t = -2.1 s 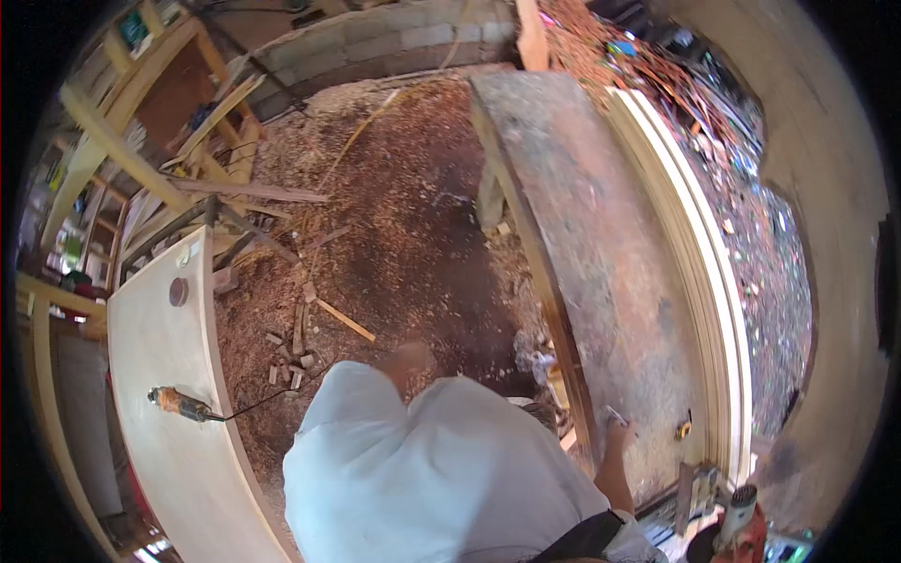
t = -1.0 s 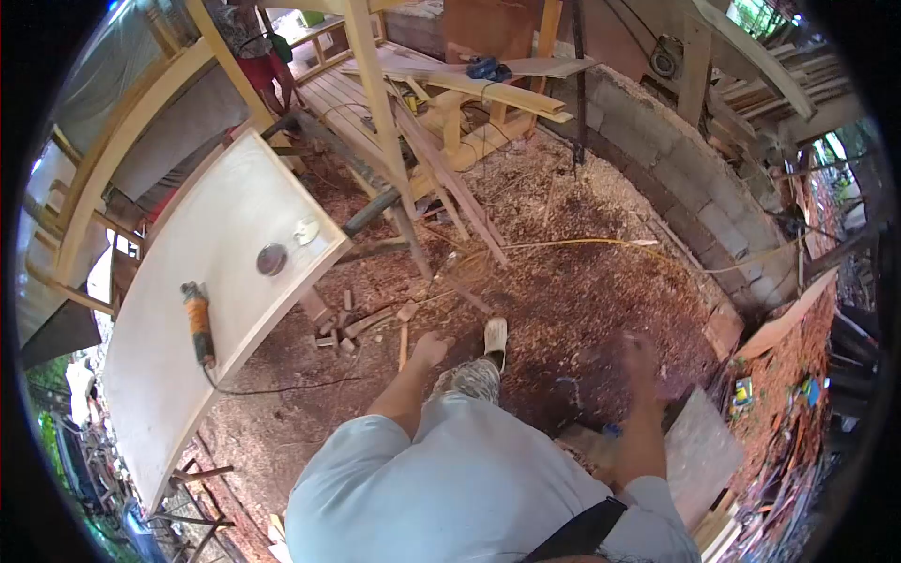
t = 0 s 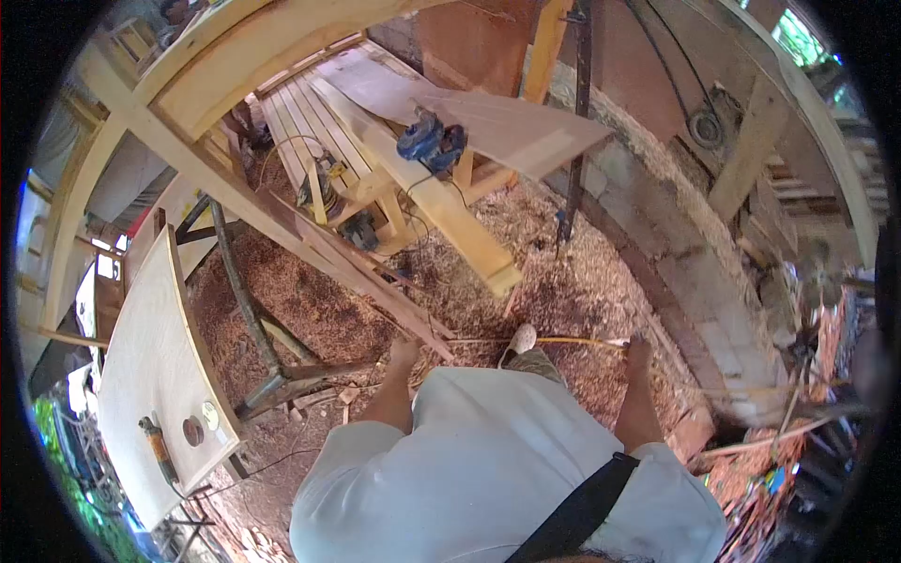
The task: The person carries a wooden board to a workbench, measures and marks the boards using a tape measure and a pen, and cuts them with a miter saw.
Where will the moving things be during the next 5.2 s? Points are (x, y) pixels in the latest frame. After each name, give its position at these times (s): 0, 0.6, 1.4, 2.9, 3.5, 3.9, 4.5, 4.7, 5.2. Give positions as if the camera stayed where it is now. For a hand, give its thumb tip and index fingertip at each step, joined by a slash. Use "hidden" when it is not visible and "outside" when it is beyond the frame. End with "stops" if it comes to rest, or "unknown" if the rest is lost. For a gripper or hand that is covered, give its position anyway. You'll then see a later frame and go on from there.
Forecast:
long pale wooden board: (401, 169) (401, 169) (401, 169) (401, 169) (442, 171) (519, 196) (498, 197) (498, 201) (516, 222)
long pale wooden board: hidden hidden hidden hidden (445, 172) (522, 200) (498, 191) (499, 199) hidden
blue power tool: (429, 142) (430, 143) (368, 113) hidden hidden hidden hidden hidden hidden
thin pinkish plywood sheet: (479, 120) (488, 122) (491, 129) (498, 111) stops
white pen: hidden (542, 168) (532, 191) (505, 205) hidden hidden hidden (668, 352) hidden
left hand: (421, 336)/(413, 340) (463, 172)/(453, 166) (375, 104)/(372, 107) (401, 185)/(399, 189) (491, 203)/(488, 206) (531, 244)/(507, 242) (476, 192)/(478, 190) (479, 193)/(479, 193) (534, 230)/(516, 222)
right hand: (632, 330)/(628, 336) (545, 159)/(547, 149) (528, 188)/(533, 171) (503, 191)/(509, 177) (526, 244)/(511, 263) (658, 310)/(653, 314) (671, 340)/(677, 354) (671, 338)/(682, 362) (711, 377)/(718, 393)

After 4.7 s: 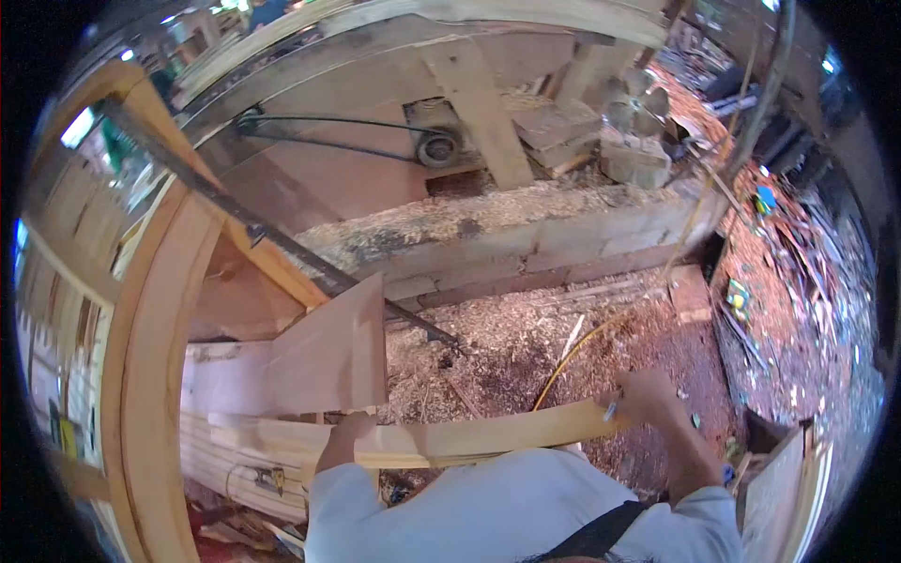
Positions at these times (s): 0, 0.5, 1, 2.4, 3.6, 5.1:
long pale wooden board: (387, 441) (416, 457) (437, 448) (449, 449) (427, 455) (720, 556)
left hand: (370, 425)/(371, 422) (430, 429)/(414, 431) (440, 429)/(431, 441) (463, 444)/(457, 425) (394, 441)/(393, 440) (665, 463)/(661, 451)
right hand: (601, 403)/(629, 392) (662, 364)/(680, 357) (732, 356)/(732, 352) (642, 405)/(626, 401) (678, 384)/(666, 383) outside

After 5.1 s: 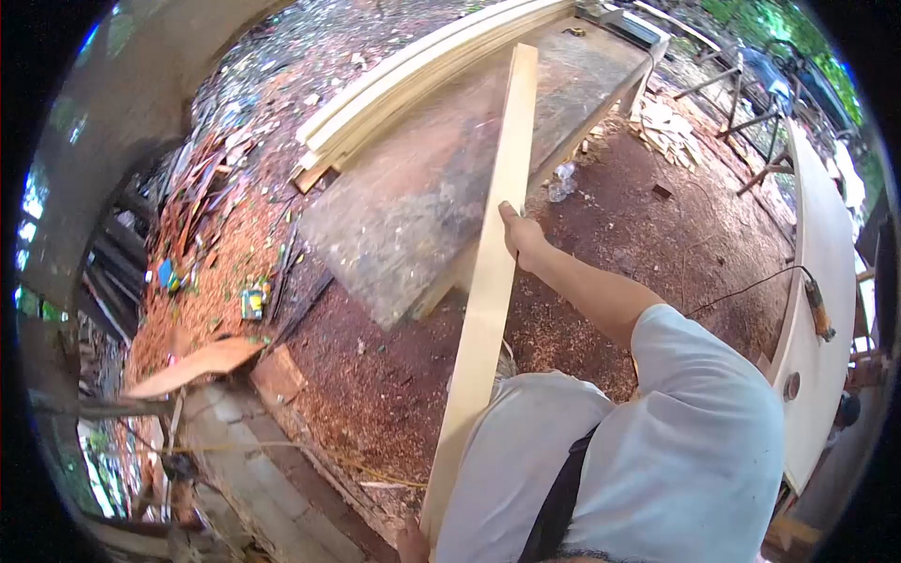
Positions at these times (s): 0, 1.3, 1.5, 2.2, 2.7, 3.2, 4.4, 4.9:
long pale wooden board: (493, 274) (555, 118) (567, 106) (588, 107) (598, 84) (597, 81) (587, 43) (592, 42)
long pale wooden board: hidden (578, 110) (590, 98) hidden hidden (615, 73) (620, 35) (620, 35)
white pen: hidden (564, 149) (584, 126) (663, 64) (643, 51) (624, 39) hidden (632, 35)
left hand: (421, 516)/(415, 518) (525, 176)/(502, 166) (552, 147)/(530, 140) (572, 126)/(550, 118) (628, 77)/(613, 70) (626, 63)/(618, 62) (559, 60)/(554, 61) (567, 54)/(566, 56)
right hand: (503, 204)/(496, 217) (563, 139)/(553, 120) (584, 122)/(574, 109) (658, 62)/(658, 65) (641, 56)/(627, 45) (638, 52)/(627, 46) (630, 28)/(619, 19) (629, 29)/(629, 27)

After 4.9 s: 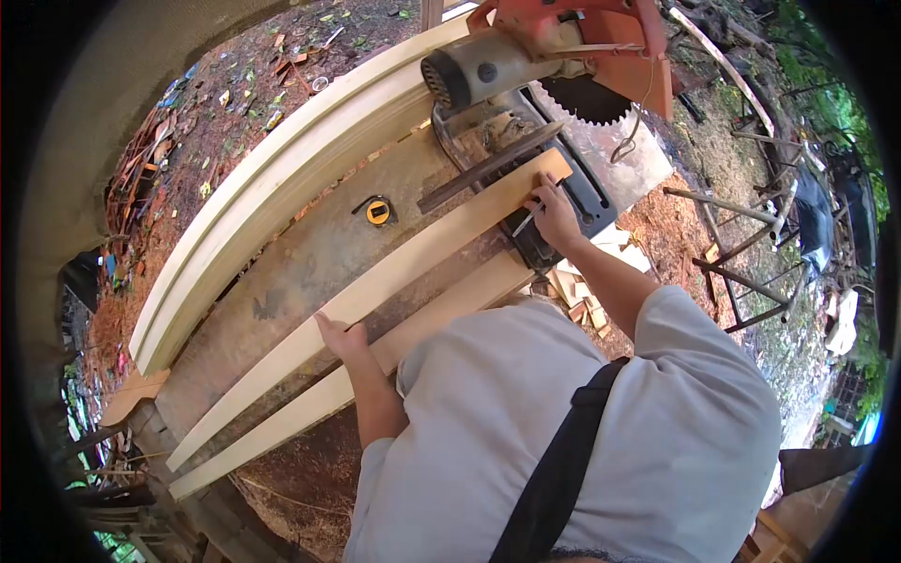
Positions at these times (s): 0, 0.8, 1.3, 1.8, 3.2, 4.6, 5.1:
long pale wooden board: (359, 297) (362, 279) (358, 286) (350, 292) (360, 283) (382, 309) (408, 327)
red and grey miter saw: (570, 56) (570, 56) (570, 56) (561, 49) (570, 87) (547, 48) (547, 48)
white pen: (524, 224) (535, 200) (531, 199) outside (630, 70) (685, 179) (569, 266)
left hand: (313, 315)/(323, 301) (319, 293)/(329, 279) (323, 292)/(339, 280) (438, 243)/(409, 235) (461, 233)/(437, 227) (450, 270)/(423, 271) (458, 281)/(433, 282)
right hand: (528, 205)/(534, 194) (540, 183)/(545, 177) (537, 184)/(542, 177) outside (595, 97)/(598, 113) (652, 125)/(662, 110) (558, 257)/(557, 235)

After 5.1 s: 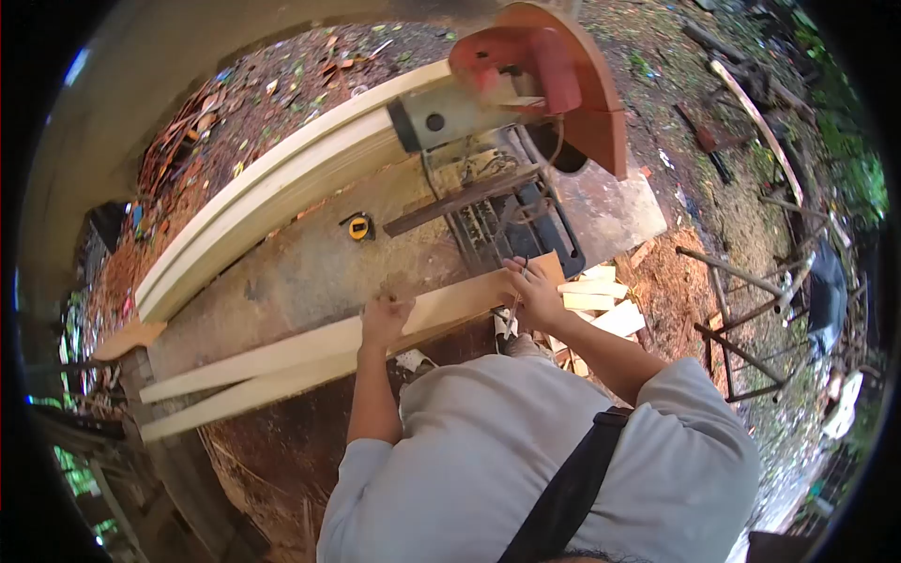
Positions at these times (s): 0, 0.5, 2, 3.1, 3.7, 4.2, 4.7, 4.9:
long pale wooden board: (352, 334) (337, 335) (304, 388) (338, 300) (361, 381) (344, 348) (347, 314) (331, 322)
red and grey miter saw: (521, 87) (511, 80) (491, 69) stops
white pen: (512, 310) (494, 128) hidden hidden hidden hidden (385, 330) (357, 277)
left hand: (411, 303)/(390, 300) (370, 316)/(356, 310) (253, 419)/(257, 401) (270, 433)/(251, 431) (339, 397)/(324, 397) (304, 349)/(297, 352) (286, 315)/(285, 320) (296, 316)/(290, 316)
right hand: (503, 298)/(505, 277) (486, 100)/(500, 60) (543, 413)/(540, 375) (862, 370)/(871, 321) (653, 320)/(646, 314) (536, 300)/(538, 289) (370, 326)/(384, 327) (357, 272)/(355, 259)

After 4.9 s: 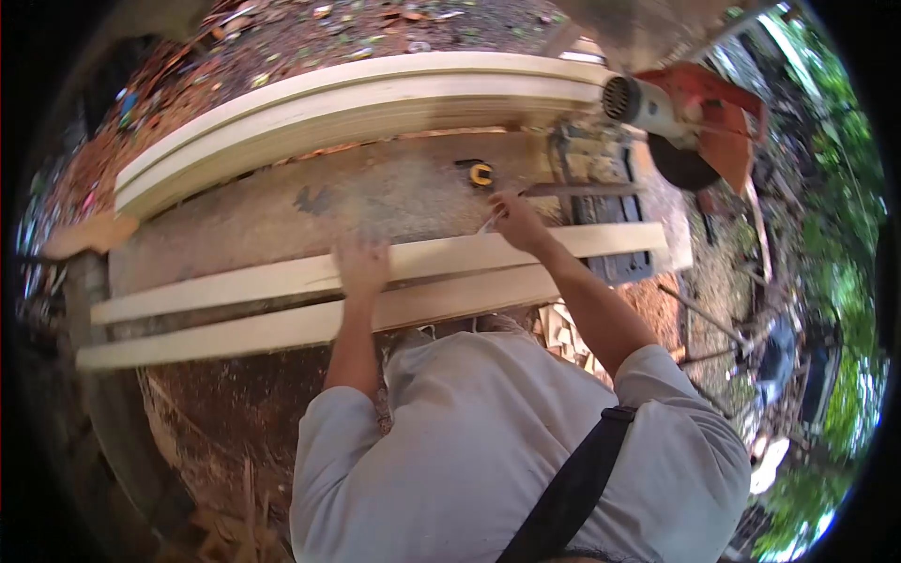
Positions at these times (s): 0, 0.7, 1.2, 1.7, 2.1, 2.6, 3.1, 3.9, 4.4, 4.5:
long pale wooden board: (380, 265) (302, 264) (302, 264) (302, 264) (302, 264) (302, 264) (302, 264) (302, 264) (434, 248) (443, 243)
yellow and black tape measure: (481, 175) (481, 175) (468, 273) (551, 276) (577, 295) (464, 274) (336, 257) (498, 295) (648, 268) (658, 259)
white pen: (489, 222) (482, 262) (476, 292) hidden hidden hidden hidden hidden (654, 267) (668, 257)
left hand: (387, 245)/(369, 243) (388, 316)/(394, 323) (458, 308)/(452, 308) (298, 296)/(298, 283) (233, 290)/(243, 296) (235, 306)/(253, 309) (384, 424)/(388, 429) (249, 332)/(253, 336) (534, 232)/(512, 235) (543, 236)/(517, 239)
right hand: (491, 218)/(492, 204) (446, 234)/(445, 209) (463, 311)/(463, 291) (545, 291)/(545, 289) (572, 301)/(572, 300) (435, 291)/(440, 293) (304, 287)/(306, 284) (500, 313)/(506, 304) (652, 274)/(655, 265) (664, 264)/(670, 255)

